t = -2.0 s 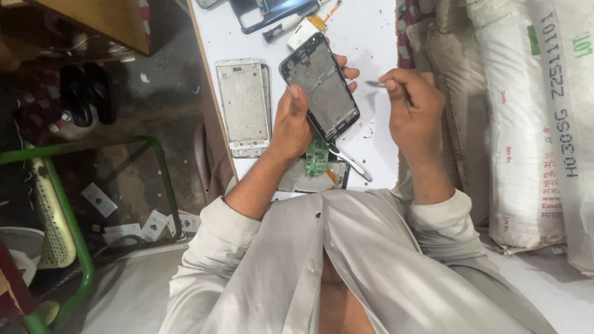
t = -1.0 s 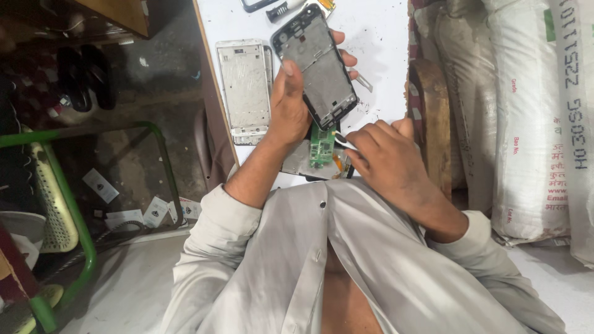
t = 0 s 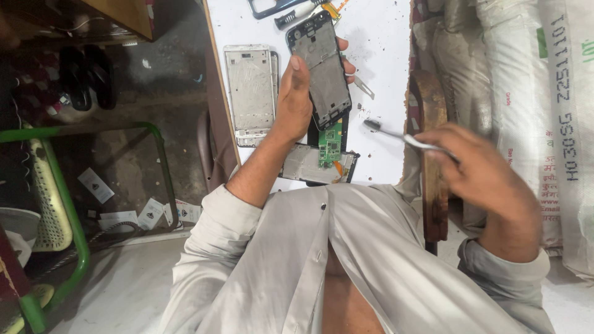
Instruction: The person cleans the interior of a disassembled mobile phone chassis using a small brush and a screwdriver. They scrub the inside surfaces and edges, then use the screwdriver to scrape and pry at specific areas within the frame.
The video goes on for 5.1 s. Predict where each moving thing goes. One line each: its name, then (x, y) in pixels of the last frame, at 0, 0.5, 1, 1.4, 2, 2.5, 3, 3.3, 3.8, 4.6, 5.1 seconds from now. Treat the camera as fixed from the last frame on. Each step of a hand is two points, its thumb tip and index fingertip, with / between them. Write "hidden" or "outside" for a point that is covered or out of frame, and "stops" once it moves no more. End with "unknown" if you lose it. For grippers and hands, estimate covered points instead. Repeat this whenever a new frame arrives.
black phone chassis: (319, 70) (319, 67) (322, 71) (326, 69) (329, 70) (325, 75) (321, 67) (330, 75) (344, 54) (354, 56) (344, 61)
grey and white toothbrush: (410, 140) (355, 96) (378, 77) (419, 60) (374, 86) (361, 85) (383, 72) (371, 84) (395, 70) (365, 90) (395, 58)
left hand: (294, 63)/(339, 48) (286, 80)/(336, 44) (291, 86)/(336, 49) (301, 90)/(330, 40) (307, 76)/(327, 28) (296, 78)/(313, 42) (299, 90)/(307, 50) (289, 122)/(321, 50) (315, 85)/(323, 36) (331, 90)/(339, 47) (324, 91)/(341, 55)
right hand: (430, 154)/(419, 138) (372, 98)/(368, 92) (372, 76)/(386, 85) (421, 64)/(421, 77) (370, 87)/(385, 100) (358, 90)/(373, 96) (382, 78)/(391, 92) (363, 89)/(374, 85) (386, 75)/(393, 79) (365, 94)/(378, 95) (399, 78)/(397, 67)

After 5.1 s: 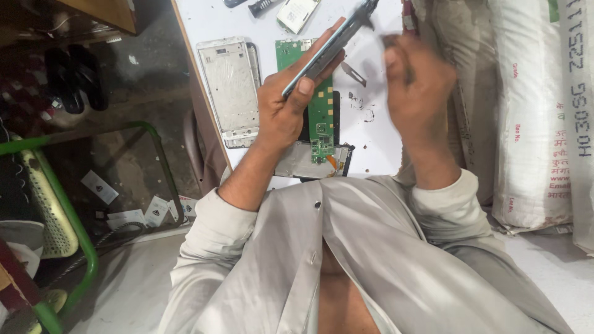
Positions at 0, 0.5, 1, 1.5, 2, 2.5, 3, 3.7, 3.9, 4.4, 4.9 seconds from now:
black phone chassis: (330, 48) (331, 47) (339, 44) (333, 33) (336, 33) (337, 38) (334, 41) (339, 39) (344, 39) (345, 35) (338, 30)
grey and white toothbrush: (386, 41) (351, 69) (402, 8) (352, 67) (357, 69) (390, 26) (364, 60) (386, 35) (340, 87) (356, 68) (335, 102)
left hand: (310, 84)/(327, 41) (306, 93)/(328, 37) (287, 81)/(325, 29) (272, 64)/(311, 26) (288, 60)/(313, 29) (293, 71)/(319, 38) (291, 65)/(318, 43) (294, 68)/(321, 42) (290, 69)/(320, 41) (272, 64)/(324, 47) (260, 58)/(286, 2)
right hand: (391, 63)/(389, 50) (358, 75)/(358, 49) (399, 58)/(396, 25) (366, 76)/(347, 59) (365, 74)/(351, 59) (392, 53)/(379, 24) (379, 72)/(361, 50) (389, 58)/(383, 25) (351, 92)/(333, 70) (356, 82)/(342, 54) (338, 110)/(317, 96)

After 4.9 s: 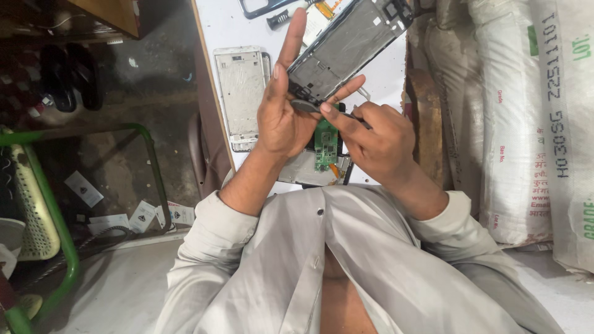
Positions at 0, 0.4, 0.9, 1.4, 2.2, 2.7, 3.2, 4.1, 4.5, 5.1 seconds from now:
black phone chassis: (347, 46) (348, 44) (346, 36) (347, 41) (363, 85) (352, 73) (343, 75) (339, 94) (329, 89) (332, 89)
grey and white toothbrush: (339, 113) (344, 107) (348, 107) (397, 64) (401, 72) (403, 77) (364, 87) (350, 98) (353, 96) (358, 93)
left hand: (273, 67)/(300, 17) (274, 62)/(311, 35) (274, 70)/(305, 41) (279, 68)/(309, 36) (297, 81)/(331, 67) (317, 104)/(329, 57) (298, 108)/(321, 64) (311, 105)/(342, 50) (299, 96)/(329, 42) (316, 106)/(328, 52)
right hand: (341, 121)/(323, 107) (347, 113)/(322, 96) (351, 113)/(334, 100) (397, 73)/(394, 76) (397, 105)/(395, 111) (401, 88)/(408, 61) (368, 100)/(354, 74) (363, 105)/(356, 81) (376, 93)/(370, 60) (366, 107)/(355, 83)

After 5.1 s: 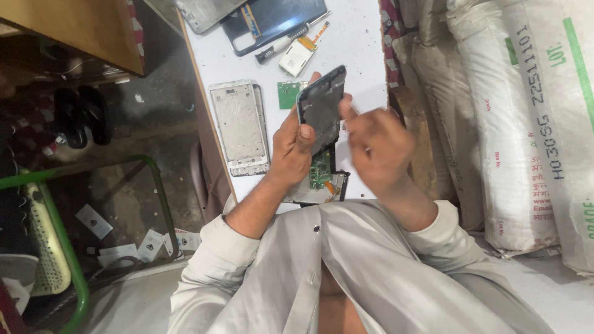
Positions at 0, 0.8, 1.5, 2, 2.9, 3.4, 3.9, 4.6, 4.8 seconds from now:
grey and white toothbrush: (346, 113) (355, 113) (385, 94) (356, 95) (426, 77) (362, 104) (360, 105) (369, 95) (343, 114)
left hand: (307, 129)/(316, 78) (315, 136)/(322, 85) (281, 108)/(309, 67) (290, 115)/(314, 74) (284, 111)/(315, 72) (288, 111)/(317, 71) (292, 115)/(319, 75) (295, 118)/(325, 76) (282, 116)/(321, 73)
right hand: (355, 126)/(342, 105) (358, 117)/(357, 111) (384, 104)/(388, 80) (363, 109)/(351, 85) (422, 85)/(431, 63) (366, 113)/(365, 92) (362, 113)/(361, 93) (369, 112)/(366, 98) (354, 128)/(343, 109)

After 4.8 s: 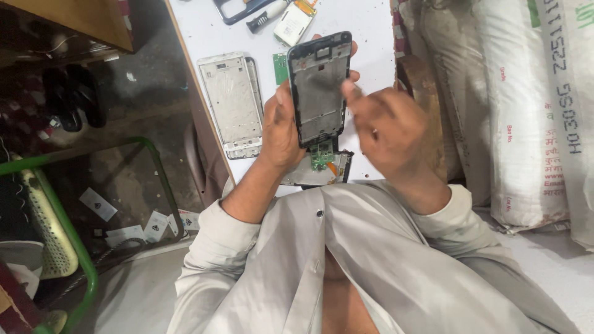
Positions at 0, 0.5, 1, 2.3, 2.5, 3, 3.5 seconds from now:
black phone chassis: (319, 89) (291, 77) (263, 74) (322, 89) (322, 91) (320, 89) (296, 84)
grey and white toothbrush: (346, 89) (351, 126) (343, 135) (356, 80) (352, 86) (345, 92) (394, 51)
left hand: (279, 93)/(321, 43) (234, 83)/(300, 39) (212, 87)/(273, 53) (296, 101)/(314, 44) (297, 101)/(317, 43) (300, 102)/(315, 43) (265, 98)/(279, 36)
right hand: (358, 104)/(346, 83) (347, 131)/(329, 117) (345, 132)/(331, 123) (359, 98)/(349, 77) (358, 97)/(351, 79) (356, 105)/(349, 83) (396, 60)/(400, 27)

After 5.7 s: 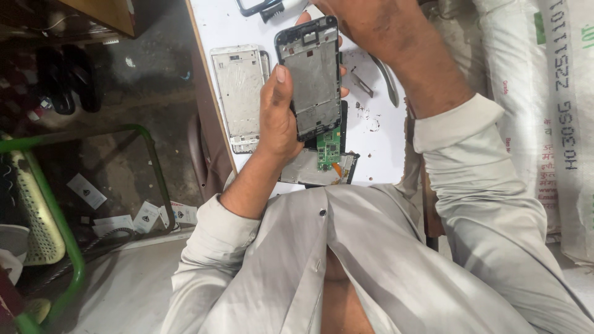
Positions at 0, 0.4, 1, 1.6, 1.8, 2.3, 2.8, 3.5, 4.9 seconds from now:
black phone chassis: (310, 78) (315, 78) (329, 87) (331, 89) (331, 87) (335, 94) (331, 91) (328, 93) (330, 97)
black and white screwdriver: (276, 10) (447, 12) (394, 109) (397, 108) (399, 107) (400, 105) (398, 110) (384, 118) (404, 117)
left hand: (279, 70)/(306, 26) (281, 74)/(309, 24) (299, 79)/(327, 41) (301, 82)/(334, 47) (305, 83)/(334, 45) (317, 80)/(344, 53) (309, 77)/(337, 57) (324, 82)/(328, 69) (323, 90)/(327, 75)

